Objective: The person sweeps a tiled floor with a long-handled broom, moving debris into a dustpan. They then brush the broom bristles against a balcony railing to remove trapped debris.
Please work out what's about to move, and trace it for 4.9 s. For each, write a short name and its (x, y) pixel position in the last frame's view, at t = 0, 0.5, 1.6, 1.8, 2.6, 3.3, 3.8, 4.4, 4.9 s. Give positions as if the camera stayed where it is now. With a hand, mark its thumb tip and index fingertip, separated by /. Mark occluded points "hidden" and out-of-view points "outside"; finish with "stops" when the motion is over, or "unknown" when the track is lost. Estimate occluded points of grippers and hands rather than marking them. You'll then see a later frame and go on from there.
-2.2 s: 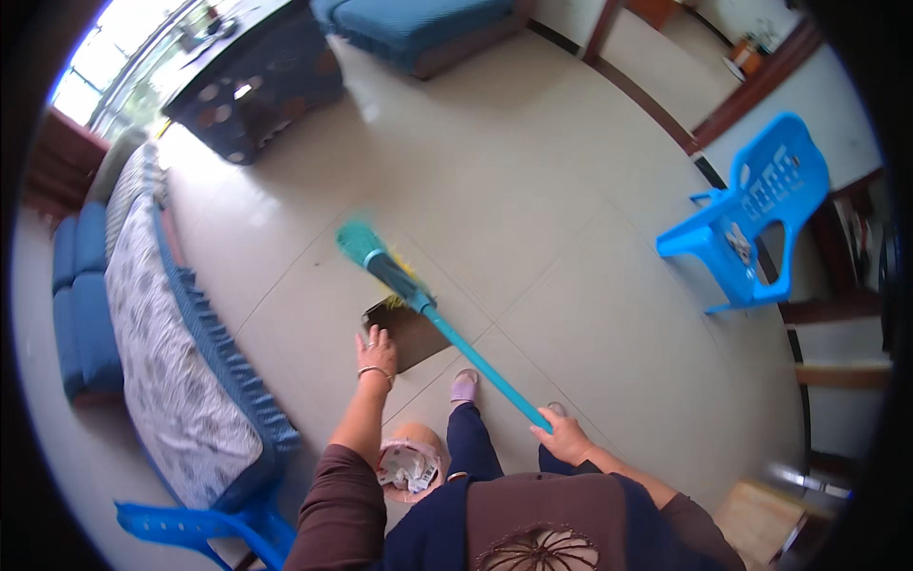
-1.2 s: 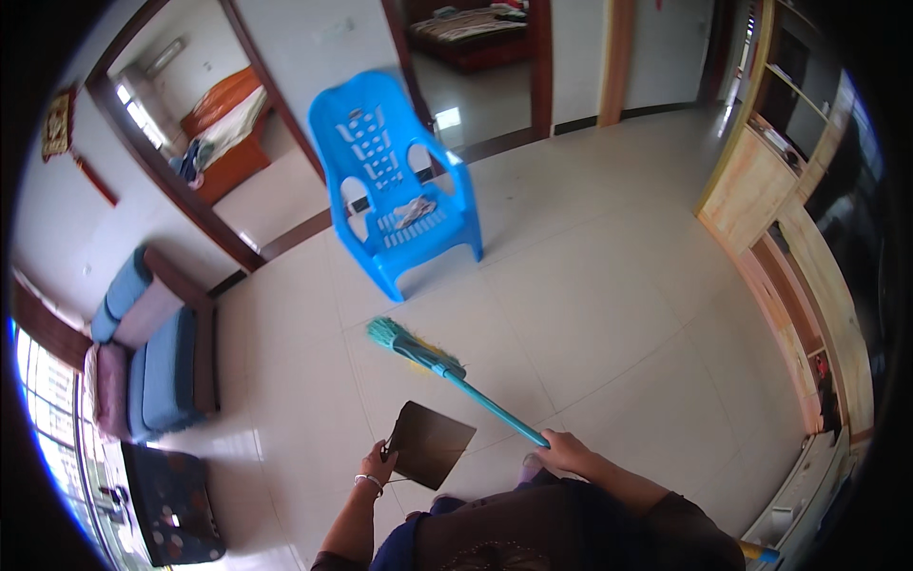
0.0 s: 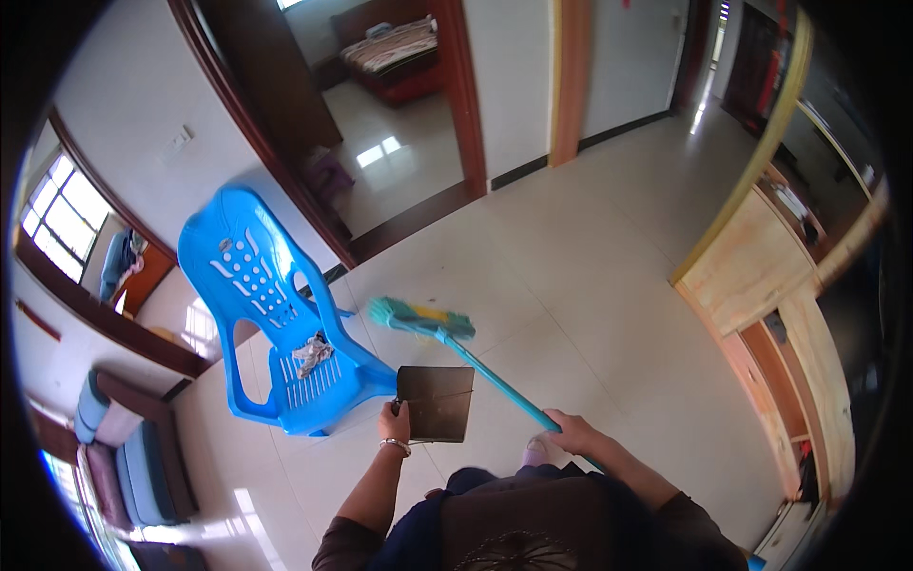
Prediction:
teal long-handled broom: (468, 357) (455, 268) (465, 239) (460, 255) (449, 241) (447, 230) (454, 208) (444, 182) (487, 225)
dark metal dustpan with wire handle: (434, 404) (441, 330) (436, 271) (433, 274) (425, 276) (426, 275) (426, 264) (430, 236) (426, 237)
left hand: (406, 403)/(399, 408) (418, 336)/(406, 340) (431, 279)/(419, 287) (432, 279)/(419, 287) (435, 275)/(422, 283) (434, 277)/(421, 285) (434, 266)/(421, 273) (440, 229)/(428, 239) (440, 230)/(428, 240)
right hand: (547, 433)/(545, 412) (528, 301)/(526, 291) (501, 238)/(492, 235) (511, 241)/(499, 239) (494, 221)/(481, 222) (490, 215)/(478, 214) (477, 210)/(463, 204) (458, 185)/(453, 181) (544, 219)/(535, 213)

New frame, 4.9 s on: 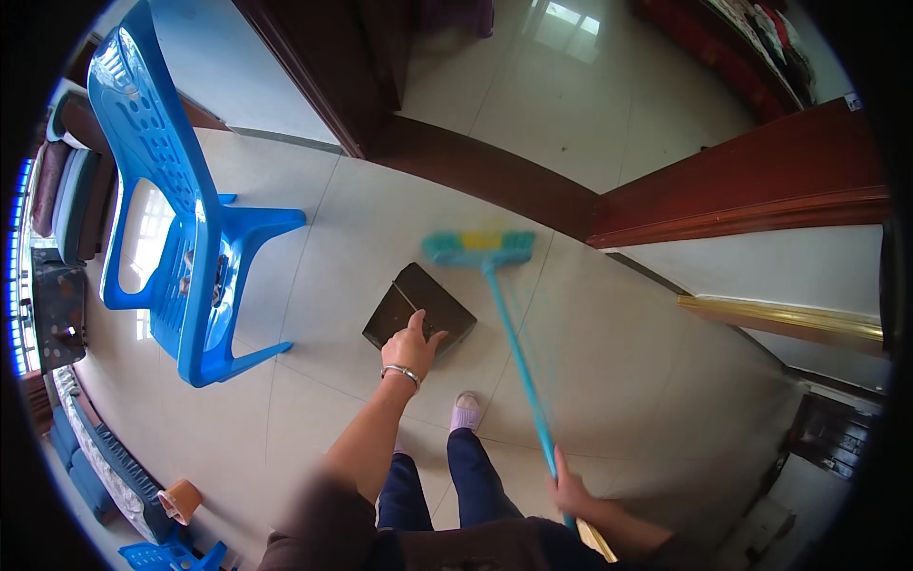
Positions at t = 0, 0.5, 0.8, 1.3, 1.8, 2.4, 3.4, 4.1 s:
teal long-handled broom: (519, 360) (528, 329) (525, 340) (525, 332) (561, 311) (607, 136) (516, 172) (545, 217)
dark metal dustpan with wire handle: (418, 314) (419, 313) (424, 315) (414, 319) (423, 316) (472, 273) (463, 268) (450, 271)
left hand: (444, 334)/(419, 314) (445, 330)/(420, 309) (440, 330)/(415, 309) (441, 331)/(417, 311) (437, 339)/(414, 320) (465, 313)/(439, 294) (477, 302)/(453, 282) (483, 299)/(460, 279)
right hand: (548, 477)/(561, 446) (568, 438)/(578, 405) (552, 416)/(557, 382) (563, 422)/(563, 385) (595, 411)/(603, 372) (618, 174)/(622, 158) (547, 226)/(540, 194) (575, 270)/(570, 236)

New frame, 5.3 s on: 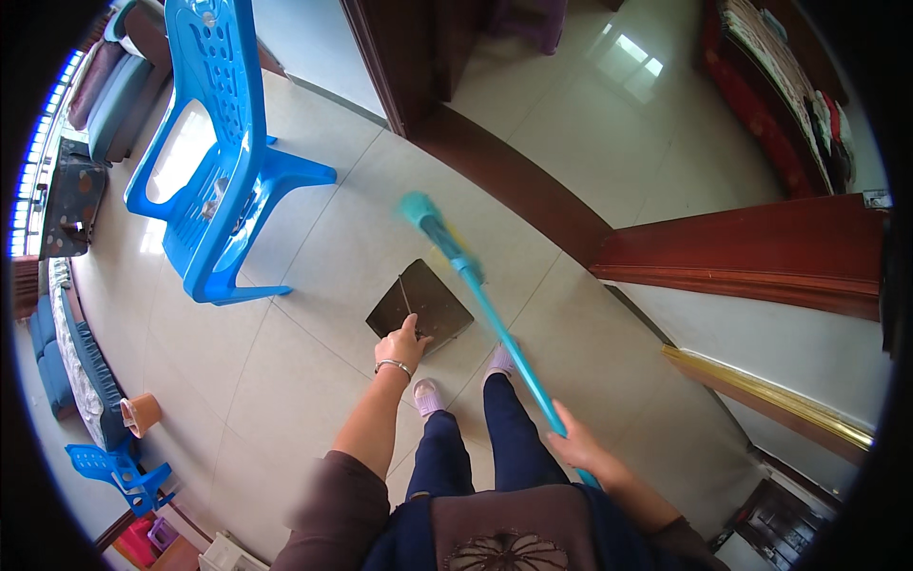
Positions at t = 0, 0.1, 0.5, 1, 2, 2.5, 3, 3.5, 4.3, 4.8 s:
teal long-handled broom: (502, 331) (533, 330) (483, 341) (461, 320) (458, 305) (453, 302) (466, 320) (458, 322) (459, 326) (463, 328)
dark metal dustpan with wire handle: (419, 308) (417, 308) (412, 309) (409, 311) (405, 317) (398, 321) (376, 347) stops
right hand: (550, 433)/(557, 398) (563, 424)/(574, 388) (529, 431)/(533, 393) (522, 396)/(515, 360) (500, 357)/(494, 322) (498, 346)/(486, 311) (524, 386)/(519, 344) (517, 392)/(510, 347) stops

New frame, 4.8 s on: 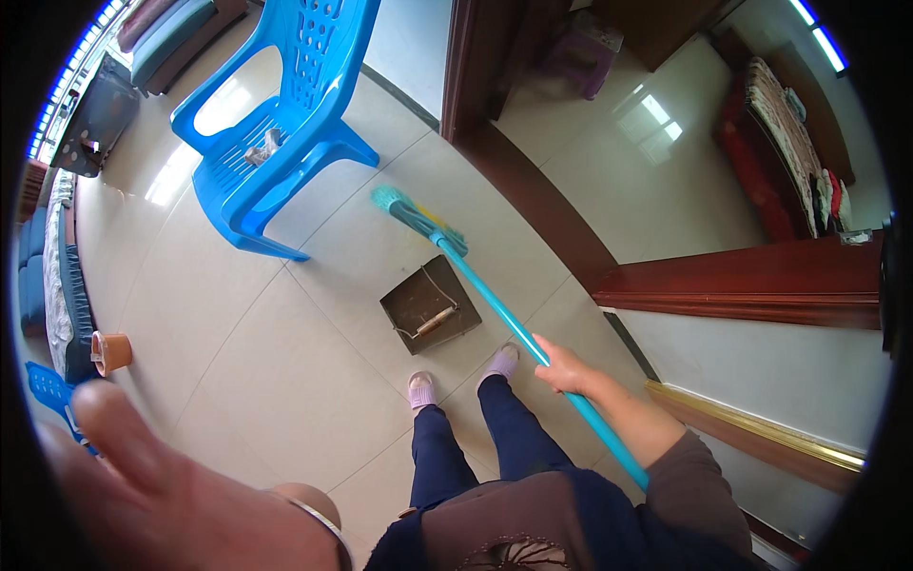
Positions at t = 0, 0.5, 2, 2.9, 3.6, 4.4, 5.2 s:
teal long-handled broom: (499, 307) (498, 280) (428, 355) (473, 360) (520, 376) (412, 377) (444, 380)
dark metal dustpan with wire handle: (429, 304) (426, 300) (362, 336) (390, 328) (399, 335) (374, 379) (366, 386)
left hand: outside (451, 336)/(435, 325) (372, 370)/(358, 374) (393, 361)/(379, 363) (386, 350)/(375, 352) (366, 408)/(356, 416) (372, 404)/(364, 409)
right hand: (540, 371)/(536, 334) (536, 338)/(533, 302) (470, 418)/(469, 385) (513, 442)/(516, 408) (540, 449)/(547, 418) (451, 413)/(440, 381) (494, 442)/(489, 404)

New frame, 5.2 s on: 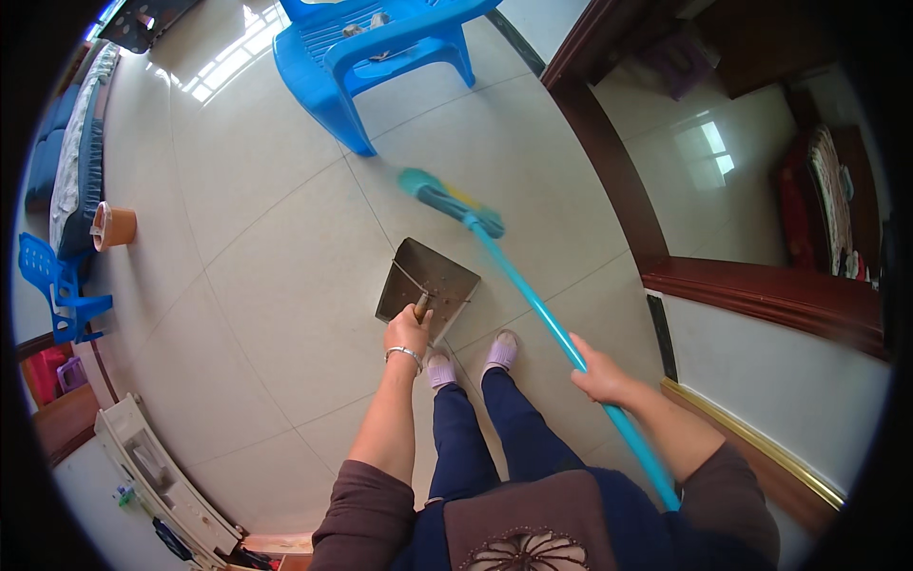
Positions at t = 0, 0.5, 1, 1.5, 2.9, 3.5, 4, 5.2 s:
teal long-handled broom: (532, 298) (515, 299) (505, 252) (504, 288) (389, 386) (359, 475) (341, 503) (231, 508)
dark metal dustpan with wire handle: (427, 291) (425, 292) (419, 288) (415, 292) (354, 413) (371, 497) (387, 509) (355, 500)
left hand: (431, 313)/(418, 318) (432, 312)/(420, 318) (437, 311)/(425, 317) (438, 310)/(426, 317) (362, 478)/(367, 485) (376, 532)/(387, 533) (396, 544)/(405, 543) (213, 542)/(221, 544)
right hand: (574, 377)/(572, 336) (563, 374)/(557, 332) (543, 307)/(538, 268) (549, 337)/(540, 300) (479, 436)/(458, 408) (404, 487)/(406, 481) (370, 511)/(374, 507) (281, 482)/(251, 459)

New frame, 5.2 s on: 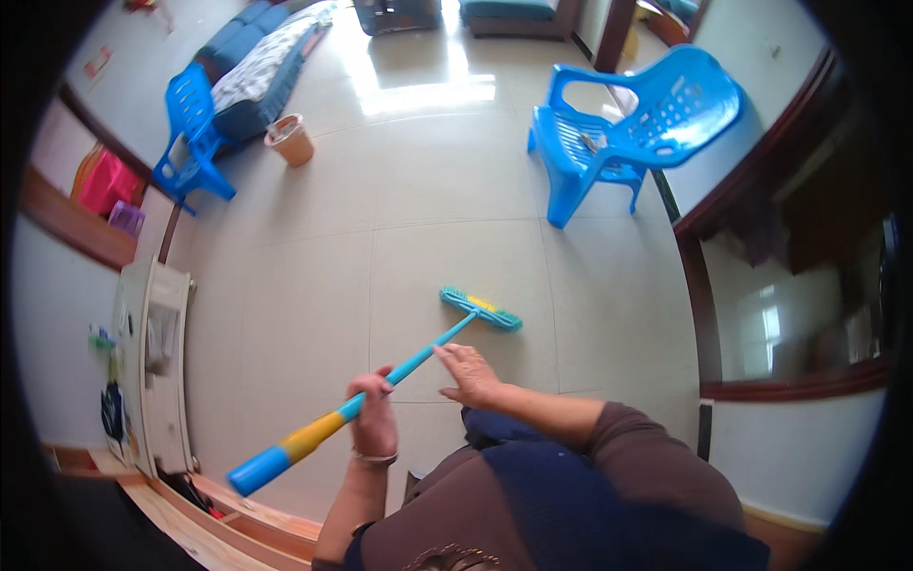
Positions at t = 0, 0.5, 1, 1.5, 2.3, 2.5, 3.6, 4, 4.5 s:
teal long-handled broom: (397, 375) (496, 356) (488, 361) (426, 342) (416, 313) (427, 332) (318, 217) (305, 264) (292, 213)
left hand: (374, 383)/(381, 391) (417, 285)/(420, 304) (443, 288)/(441, 297) (389, 276)/(381, 290) (362, 237)/(354, 258) (381, 283)/(378, 294) (250, 136)/(243, 153) (287, 192)/(277, 201) (225, 132)/(217, 149)
right hand: (445, 390)/(438, 351) (503, 386)/(506, 380) (479, 383)/(480, 381) (435, 371)/(442, 372) (427, 339)/(427, 338) (446, 355)/(446, 353) (308, 226)/(309, 227) (315, 287)/(316, 289) (283, 210)/(284, 212)

